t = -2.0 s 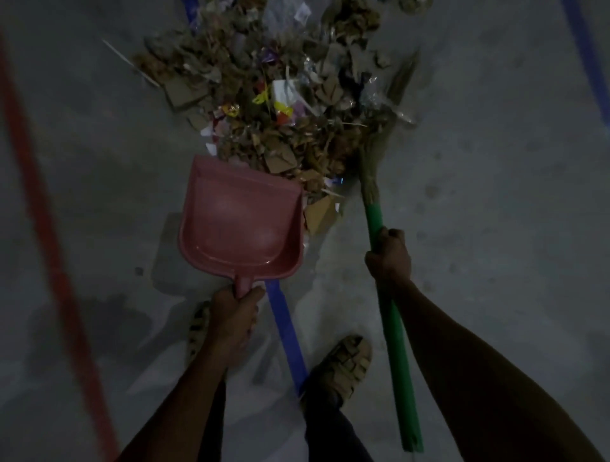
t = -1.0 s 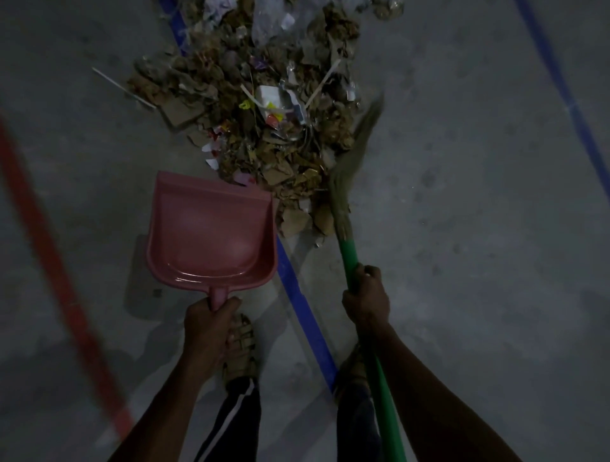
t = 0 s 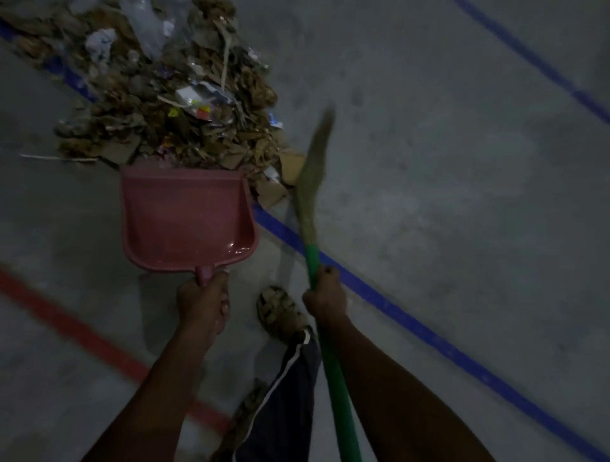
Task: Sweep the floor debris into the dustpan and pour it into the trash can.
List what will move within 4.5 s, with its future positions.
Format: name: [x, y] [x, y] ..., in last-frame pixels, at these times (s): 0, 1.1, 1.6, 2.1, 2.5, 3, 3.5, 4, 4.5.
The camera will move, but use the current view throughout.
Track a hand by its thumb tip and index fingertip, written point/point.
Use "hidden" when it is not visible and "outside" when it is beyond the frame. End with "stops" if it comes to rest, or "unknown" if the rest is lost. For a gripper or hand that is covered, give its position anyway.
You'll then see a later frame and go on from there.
pink plastic dustpan: [189, 221] outside outside outside outside outside outside outside outside
grass broom with green handle: [313, 255] [87, 190] [53, 188] [106, 154] [166, 125] [121, 90] outside [13, 88] outside
pile of cardboard and plastic scraps: [181, 95] [63, 81] [49, 75] [60, 57] [92, 44] [66, 24] [86, 24] [138, 52] [172, 70]
left hand: [226, 272]/[222, 286] [6, 268]/outside outside outside outside outside outside outside outside
right hand: [310, 297]/[320, 279] [98, 241]/[103, 211] [68, 206]/[72, 194] [122, 193]/[120, 166] [163, 160]/[177, 147] [112, 127]/[137, 120] outside [8, 112]/[23, 109] outside

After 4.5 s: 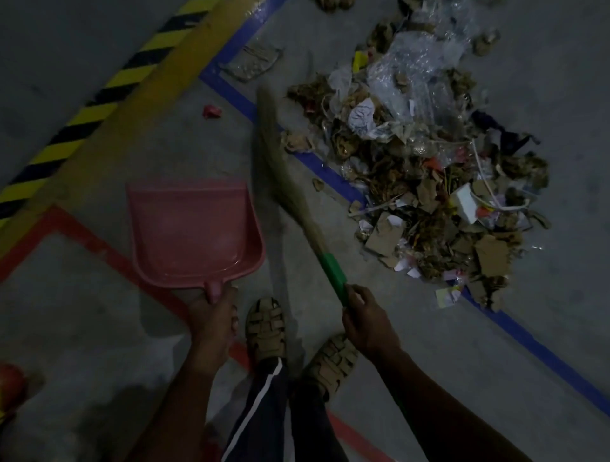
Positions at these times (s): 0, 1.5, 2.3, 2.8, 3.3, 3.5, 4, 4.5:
pink plastic dustpan: [195, 235] [133, 193] [149, 141] [198, 159] [244, 182] [257, 179] [238, 131] [188, 86]
grass broom with green handle: [332, 265] [233, 160] [345, 155] [412, 202] [443, 239] [447, 250] [439, 198] [317, 158]
pile of cardboard and plastic scraps: [424, 162] [424, 162] [431, 144] [450, 158] [459, 161] [463, 164] [459, 139] [436, 122]
left hand: [235, 286]/[232, 299] [181, 246]/[182, 256] [177, 198]/[172, 209] [215, 217]/[208, 231] [255, 242]/[248, 256] [264, 241]/[256, 252] [246, 198]/[238, 208] [200, 158]/[190, 166]
right hand: [343, 314]/[344, 287] [247, 187]/[248, 171] [338, 180]/[345, 179] [396, 224]/[405, 228] [420, 267]/[428, 268] [429, 276]/[432, 275] [413, 227]/[421, 228] [308, 188]/[319, 183]

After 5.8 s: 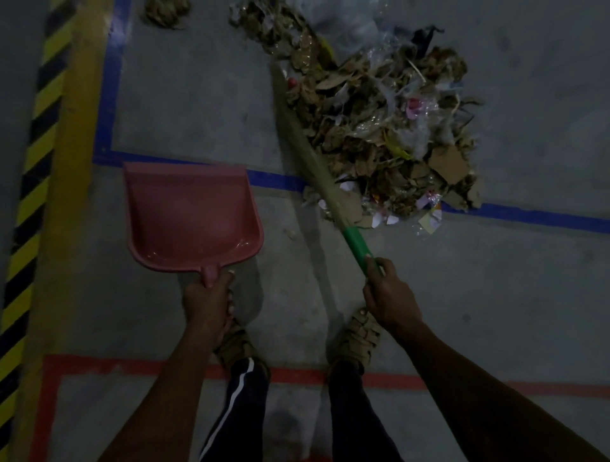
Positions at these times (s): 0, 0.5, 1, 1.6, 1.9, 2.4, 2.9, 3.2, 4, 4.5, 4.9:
pink plastic dustpan: [193, 218] [126, 173] [28, 80] [21, 15] outside outside outside outside outside outside outside
grass broom with green handle: [355, 239] [267, 187] [189, 63] [154, 12] outside [294, 50] [315, 100] [301, 105] [208, 21] [230, 2] outside
pile of cardboard and plastic scraps: [381, 119] [381, 109] [381, 109] [381, 109] [306, 10] [346, 43] [342, 51] [341, 34] [307, 1] [369, 90] [390, 128]
left hand: [230, 271]/[228, 283] [171, 232]/[168, 242] [88, 145]/[81, 158] [69, 80]/[62, 88] [75, 56]/[72, 69] [139, 32]/[126, 35] [154, 44]/[139, 47] [147, 41]/[132, 40] outside outside outside
right hand: [367, 289]/[368, 264] [279, 234]/[283, 208] [199, 95]/[206, 71] [161, 38]/[174, 32] [192, 1]/[197, 11] [282, 63]/[281, 72] [289, 119]/[315, 125] [267, 136]/[290, 139] [187, 48]/[212, 46] [202, 32]/[229, 27] outside

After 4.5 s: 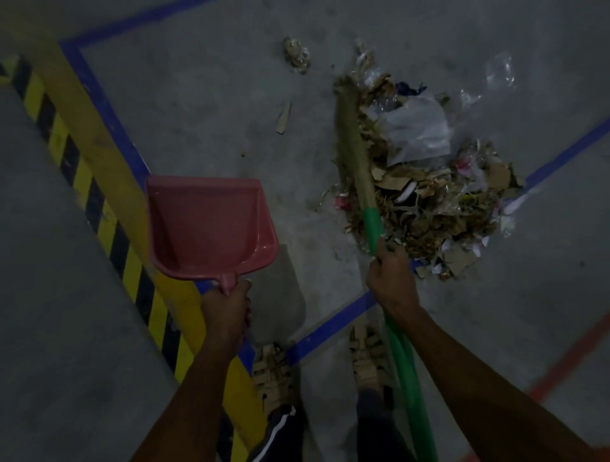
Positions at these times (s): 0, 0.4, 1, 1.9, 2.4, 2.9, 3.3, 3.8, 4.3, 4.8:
pink plastic dustpan: [211, 229] [196, 171] [221, 126] [228, 122] [232, 124] [237, 118] [237, 125] [297, 169] [432, 200] [492, 180]
grass broom with green handle: [373, 222] [322, 153] [301, 94] [335, 125] [343, 167] [307, 149] [341, 179] [427, 212] [556, 232] [606, 189]
left hand: [247, 283]/[246, 297] [233, 231]/[230, 243] [248, 180]/[248, 187] [248, 177]/[246, 185] [252, 178]/[249, 186] [263, 173]/[261, 183] [262, 184]/[258, 196] [319, 241]/[312, 258] [452, 262]/[446, 286] [498, 231]/[504, 264]
right hand: [377, 259]/[382, 237] [331, 181]/[335, 180] [307, 110]/[303, 112] [335, 153]/[344, 138] [341, 193]/[348, 183] [311, 180]/[316, 166] [345, 212]/[348, 190] [430, 264]/[440, 230] [553, 286]/[569, 253] [608, 240]/outside

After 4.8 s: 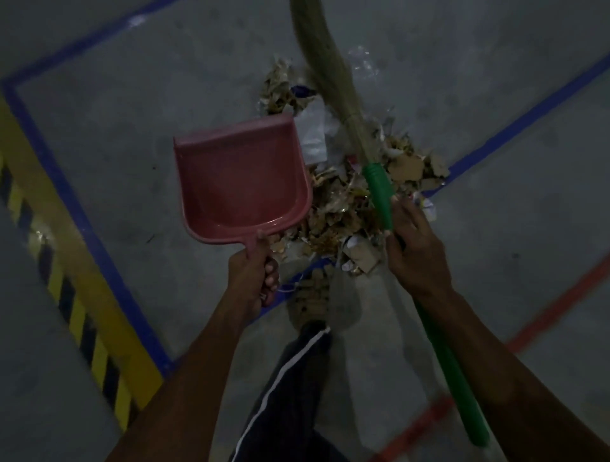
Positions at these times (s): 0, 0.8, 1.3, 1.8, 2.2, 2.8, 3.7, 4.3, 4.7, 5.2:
pink plastic dustpan: [243, 181] [239, 211] [295, 254] [296, 321] [308, 326] [375, 323] [449, 281] [437, 279] [425, 274] [416, 268]
grass broom with green handle: [378, 181] [345, 156] [345, 166] [270, 230] [323, 226] [418, 219] [443, 192] [441, 199] [425, 191] [442, 194]
pile of cardboard and plastic scraps: [343, 176] [343, 176] [343, 176] [343, 176] [343, 176] [338, 177] [338, 178] [342, 183] [343, 187] [350, 190]
left hand: [264, 229]/[269, 260] [271, 227]/[299, 244] [328, 246]/[359, 250] [324, 306]/[352, 306] [337, 316]/[365, 320] [414, 325]/[438, 341] [477, 282]/[498, 291] [460, 285]/[477, 295] [447, 281]/[462, 292] [438, 278]/[452, 292]
right hand: [390, 232]/[394, 196] [373, 180]/[369, 157] [378, 182]/[372, 176] [289, 232]/[285, 228] [344, 230]/[349, 229] [463, 230]/[448, 214] [485, 194]/[459, 182] [478, 201]/[455, 190] [462, 192]/[436, 186] [479, 198]/[456, 189]

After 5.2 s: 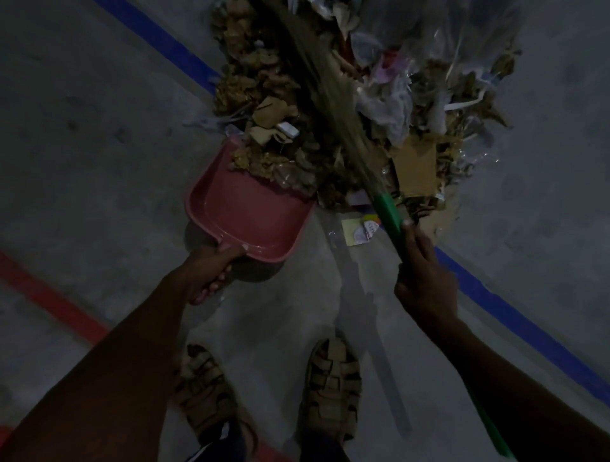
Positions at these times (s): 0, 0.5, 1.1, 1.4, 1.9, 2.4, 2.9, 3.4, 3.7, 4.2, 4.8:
pink plastic dustpan: [251, 202] [259, 199] [256, 204] [259, 202] [265, 209] [260, 210] [270, 202] [274, 200] [260, 180] hidden hidden
grass broom with green handle: [388, 209] [363, 209] [395, 206] [363, 235] [386, 236] [407, 209] [372, 245] [369, 267] [398, 285] hidden hidden
pile of cardboard and plastic scraps: [353, 95] [350, 105] [343, 117] [347, 120] [345, 126] [345, 129] [345, 123] [357, 117] [402, 36] stops
left hand: [246, 243]/[227, 267] [252, 234]/[232, 255] [253, 236]/[232, 256] [256, 235]/[235, 255] [267, 241]/[245, 262] [260, 242]/[239, 260] [270, 235]/[248, 255] [282, 244]/[261, 266] [281, 269]/[257, 280] unknown
right hand: [401, 275]/[404, 225] [384, 266]/[379, 225] [410, 269]/[410, 225] [383, 293]/[378, 250] [398, 298]/[401, 254] [423, 274]/[420, 227] [390, 303]/[386, 259] [388, 335]/[387, 279] [430, 383]/[425, 304] unknown

